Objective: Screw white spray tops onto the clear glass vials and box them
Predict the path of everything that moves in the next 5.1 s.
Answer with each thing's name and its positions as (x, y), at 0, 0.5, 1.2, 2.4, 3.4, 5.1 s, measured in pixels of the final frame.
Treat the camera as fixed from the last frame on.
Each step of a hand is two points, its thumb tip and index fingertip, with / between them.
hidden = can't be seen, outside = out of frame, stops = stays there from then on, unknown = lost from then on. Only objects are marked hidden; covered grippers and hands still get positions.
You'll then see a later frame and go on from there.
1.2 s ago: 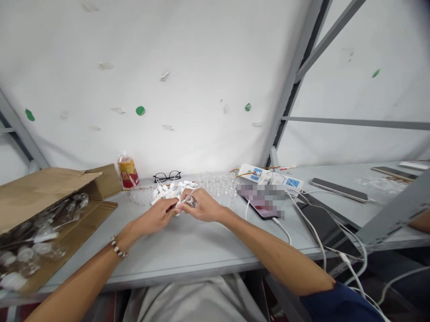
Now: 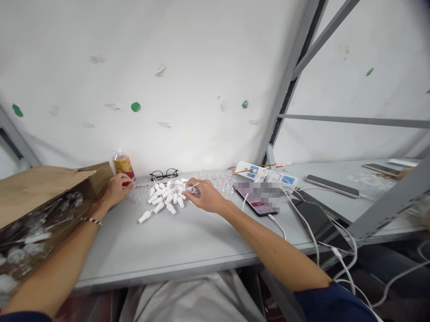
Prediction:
clear glass vial: (193, 191) (193, 192) (192, 191) (208, 175) (236, 184) hidden
white spray top: (182, 195) (182, 196) (172, 199) (162, 193) (159, 195) hidden
left hand: (134, 183)/(134, 184) (136, 185)/(136, 185) (179, 202)/(176, 194) (163, 194)/(165, 189) (164, 194)/(166, 192) unknown
right hand: (183, 194)/(186, 191) (182, 195)/(185, 192) (179, 194)/(185, 197) (199, 177)/(198, 173) (232, 187)/(236, 189) (175, 205)/(183, 210)

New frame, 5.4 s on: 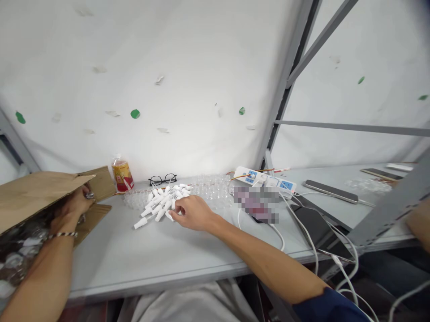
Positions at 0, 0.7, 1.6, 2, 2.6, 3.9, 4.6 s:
clear glass vial: (89, 195) (175, 205) (181, 201) (180, 209) (179, 209) (181, 211) (187, 199)
white spray top: hidden (171, 203) (167, 204) (169, 206) (168, 207) (173, 208) (178, 194)
left hand: (94, 197)/(89, 194) (169, 210)/(172, 210) (160, 204)/(160, 204) (158, 199)/(160, 210) (163, 199)/(166, 204) (170, 199)/(159, 215) (159, 188)/(156, 204)
right hand: (172, 213)/(181, 217) (166, 215)/(167, 201) (169, 202)/(164, 202) (167, 211)/(161, 202) (168, 215)/(167, 208) (170, 214)/(173, 212) (174, 201)/(181, 203)

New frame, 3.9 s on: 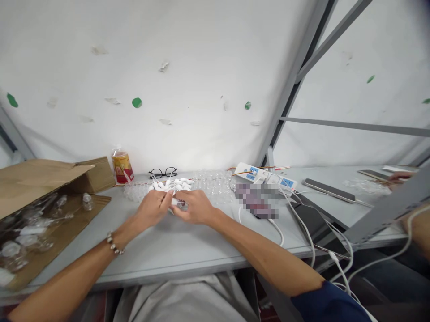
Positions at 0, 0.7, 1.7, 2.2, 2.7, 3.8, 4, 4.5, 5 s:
clear glass vial: (182, 205) (188, 193) (193, 191) (191, 193) (189, 195) (188, 198) (187, 198) (186, 199) (182, 200)
white spray top: (174, 201) (180, 188) (183, 186) (183, 187) (181, 190) (178, 193) (178, 193) (176, 196) (168, 200)
left hand: (171, 192)/(160, 208) (161, 181)/(157, 197) (123, 181)/(122, 183) (122, 181)/(120, 186) (124, 182)/(124, 185) (119, 189)/(120, 192) (121, 187)/(122, 186) (129, 180)/(130, 177) (169, 201)/(167, 202)
right hand: (170, 208)/(174, 206) (176, 194)/(183, 196) (180, 192)/(189, 196) (180, 191)/(190, 198) (177, 193)/(190, 200) (175, 197)/(187, 203) (175, 197)/(187, 203) (173, 200)/(186, 207) (174, 197)/(183, 207)

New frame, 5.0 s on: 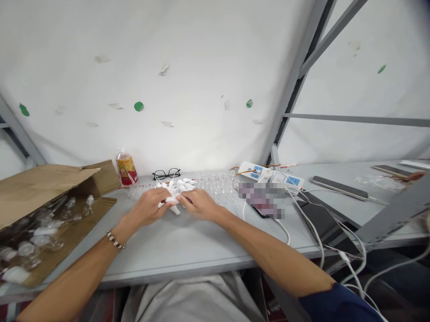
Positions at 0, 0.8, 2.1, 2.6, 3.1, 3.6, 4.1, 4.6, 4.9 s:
clear glass vial: (185, 200) (190, 192) (206, 184) hidden hidden hidden hidden hidden hidden
white spray top: (171, 200) (157, 190) (152, 190) hidden hidden hidden hidden hidden hidden
clear glass vial: (89, 206) (89, 206) (89, 206) (95, 206) (99, 206) (184, 201) (184, 204) (186, 204) (192, 193)
white spray top: hidden hidden hidden hidden (113, 194) (172, 197) (174, 203) (176, 202) (151, 182)
left hand: (173, 201)/(171, 203) (160, 188)/(161, 185) (159, 186)/(159, 193) (113, 185)/(106, 190) (119, 194)/(114, 192) (174, 197)/(175, 193) (180, 207)/(180, 197) (179, 205)/(176, 205) (144, 177)/(150, 194)
right hand: (177, 197)/(186, 207) (182, 195)/(186, 195) (199, 188)/(206, 189) (194, 189)/(202, 189) (191, 192)/(200, 192) (176, 207)/(181, 202) (181, 209)/(183, 207) (183, 207)/(186, 209) (186, 191)/(190, 196)

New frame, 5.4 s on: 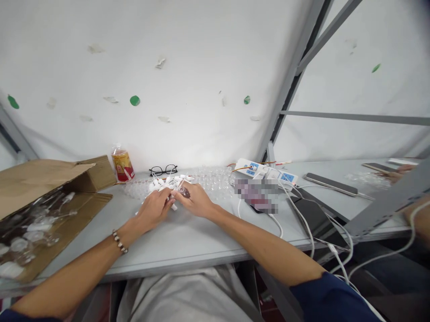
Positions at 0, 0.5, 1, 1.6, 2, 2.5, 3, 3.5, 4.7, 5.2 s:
clear glass vial: (185, 191) (184, 196) (186, 196) (195, 186) (195, 186) (194, 186) (194, 187) (186, 193) (207, 165) (197, 181)
white spray top: (172, 198) (174, 199) (175, 198) (183, 190) (183, 189) (182, 190) (181, 191) (166, 198) (154, 190) (154, 189)
left hand: (174, 199)/(172, 203) (174, 202)/(172, 206) (175, 203)/(171, 207) (137, 173)/(136, 173) (127, 183)/(121, 186) (122, 189)/(119, 187) (118, 185)/(122, 174) (175, 196)/(170, 198) (160, 191)/(156, 189) (159, 191)/(156, 189)
right hand: (172, 192)/(181, 198) (173, 196)/(181, 201) (175, 195)/(185, 204) (184, 181)/(196, 192) (184, 183)/(195, 194) (182, 183)/(197, 192) (180, 186)/(194, 193) (173, 195)/(180, 199) (198, 165)/(196, 163) (188, 184)/(191, 183)

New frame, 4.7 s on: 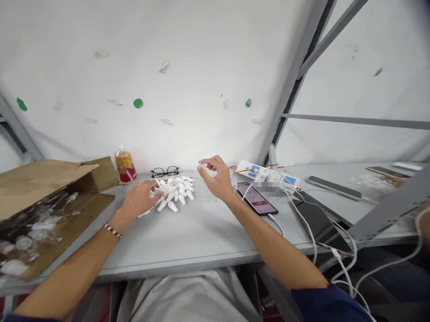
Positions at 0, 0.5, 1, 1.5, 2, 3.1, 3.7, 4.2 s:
clear glass vial: (209, 167) (199, 183) hidden hidden hidden hidden hidden hidden
clear glass vial: hidden hidden hidden hidden (81, 200) (186, 199) (183, 202) (183, 202)
white spray top: hidden hidden hidden hidden (90, 193) (175, 201) (169, 204) (171, 203)
left hand: (162, 192)/(158, 190) (162, 192)/(158, 190) (161, 191)/(159, 189) (101, 186)/(98, 185) (96, 199)/(93, 195) (175, 203)/(177, 199) (173, 202)/(166, 211) (176, 205)/(174, 201)
right hand: (200, 167)/(198, 165) (190, 185)/(193, 185) (192, 186)/(193, 184) (186, 193)/(184, 188) (184, 195)/(182, 190) (183, 202)/(184, 203) stops

